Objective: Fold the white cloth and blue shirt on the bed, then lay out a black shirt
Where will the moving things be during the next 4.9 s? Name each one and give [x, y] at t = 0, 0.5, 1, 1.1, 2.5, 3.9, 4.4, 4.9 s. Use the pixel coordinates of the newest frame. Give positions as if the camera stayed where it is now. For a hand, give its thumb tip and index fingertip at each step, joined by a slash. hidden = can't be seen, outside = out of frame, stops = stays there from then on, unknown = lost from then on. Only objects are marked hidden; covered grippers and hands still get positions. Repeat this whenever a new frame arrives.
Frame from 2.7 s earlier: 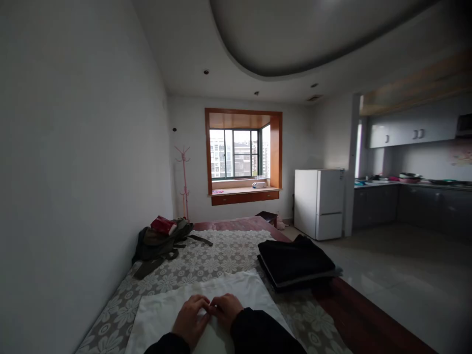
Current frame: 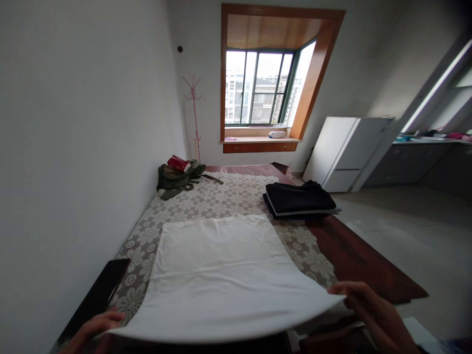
white cloth: [221, 280] [218, 242] [219, 242] [219, 242] [218, 241] [218, 241] [218, 241] hidden
right hand: [346, 293]/[336, 287] [271, 207]/[270, 210] [270, 210]/[268, 212] [269, 210]/[268, 211] [252, 231]/[251, 219] [231, 231]/[231, 219] stops

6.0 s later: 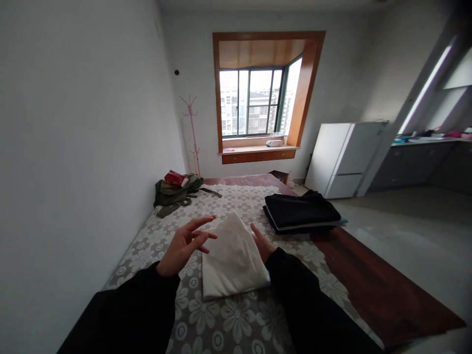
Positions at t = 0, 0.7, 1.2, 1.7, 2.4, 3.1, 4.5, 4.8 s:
white cloth: [232, 258] [234, 262] [233, 263] [234, 263] [234, 263] [231, 263] [288, 204] [286, 205]
left hand: [210, 234]/[214, 219] [220, 282]/[221, 253] [223, 290]/[221, 253] [223, 288]/[220, 251] [218, 277]/[215, 249] [220, 289]/[217, 254] [209, 259]/[211, 256] [209, 259]/[211, 255]
right hand: [250, 225]/[232, 235] [252, 251]/[247, 225] [257, 261]/[249, 237] [252, 253]/[249, 230] [258, 257]/[268, 244] [252, 260]/[248, 237] [311, 193]/[307, 189] unknown

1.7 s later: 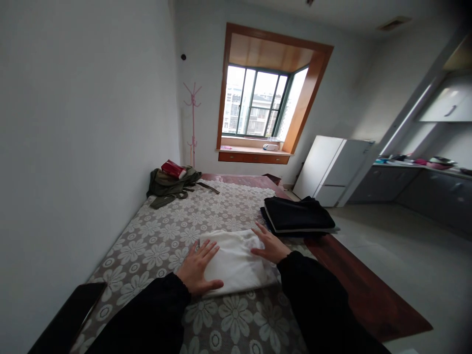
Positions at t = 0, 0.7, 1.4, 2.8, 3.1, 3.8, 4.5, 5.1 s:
white cloth: [236, 262] [236, 262] [233, 261] [292, 207] [290, 208] [282, 210] stops
left hand: [222, 286]/[219, 248] [217, 274]/[214, 245] [218, 287]/[215, 250] [208, 256]/[209, 252] stops
right hand: [251, 252]/[248, 229] [256, 256]/[265, 244] [252, 259]/[248, 236] [312, 199]/[307, 194] unknown

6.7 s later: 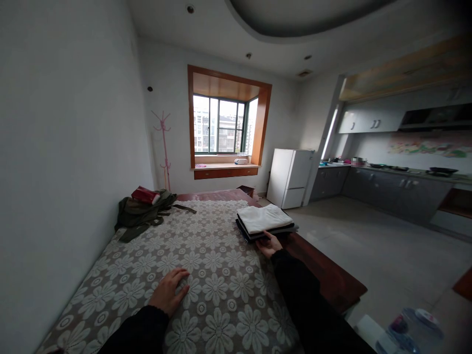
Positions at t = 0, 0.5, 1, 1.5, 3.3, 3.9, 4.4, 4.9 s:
white cloth: [264, 217] [264, 217] [265, 215] [265, 217] [191, 163] [130, 253] stops
stack of folded dark clothes: [265, 232] [267, 232] [266, 229] [266, 231] [217, 160] [122, 231] stops
blue marathon shirt: hidden hidden hidden hidden [221, 180] [141, 221] [139, 218] [177, 274]
left hand: [187, 287]/[191, 279] [187, 288]/[191, 281] [186, 288]/[190, 281] [186, 288]/[190, 281] [189, 286]/[191, 277] [188, 287]/[189, 274] [173, 262]/[175, 257] [156, 255]/[172, 253]
right hand: [263, 232]/[265, 234] [260, 232]/[258, 234] [259, 230]/[258, 234] [261, 232]/[261, 235] [194, 188]/[201, 178] [163, 236]/[156, 226] [152, 224]/[147, 225] [190, 281]/[187, 283]

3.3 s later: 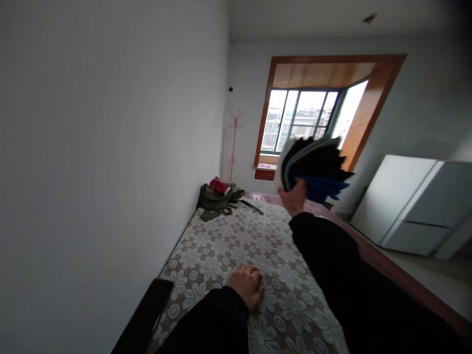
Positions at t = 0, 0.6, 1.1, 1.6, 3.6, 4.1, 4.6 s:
white cloth: [282, 162] [214, 236] stops
stack of folded dark clothes: [313, 162] [203, 210] stops
blue marathon shirt: [321, 188] [220, 208] [220, 205] [256, 274] [283, 284] [275, 265] [268, 265]
left hand: [266, 292]/[265, 282] [264, 292]/[262, 277] [251, 259]/[250, 253] [237, 245]/[250, 249] [227, 255]/[215, 236] [224, 243]/[220, 233] [226, 239]/[225, 238]
right hand: [280, 190]/[290, 180] [236, 227]/[231, 217] [231, 214]/[226, 213] [274, 289]/[267, 288] [363, 297]/[343, 274] [345, 277]/[335, 262] [317, 253]/[312, 249]

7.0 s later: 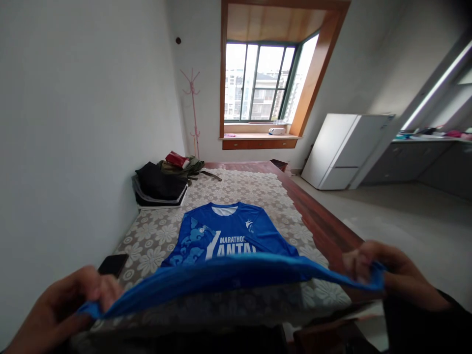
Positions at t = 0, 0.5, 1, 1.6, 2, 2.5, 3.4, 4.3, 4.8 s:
blue marathon shirt: [230, 251] [232, 290] [232, 263] [229, 251] [229, 246] [231, 207] [225, 207] [223, 221] [223, 221]
right hand: [375, 275]/[361, 269] outside [295, 265]/[290, 269] [257, 206]/[257, 208] [248, 206]/[250, 206] [260, 174]/[261, 177] [245, 186]/[244, 184] [248, 210]/[249, 202] [244, 204]/[243, 200]

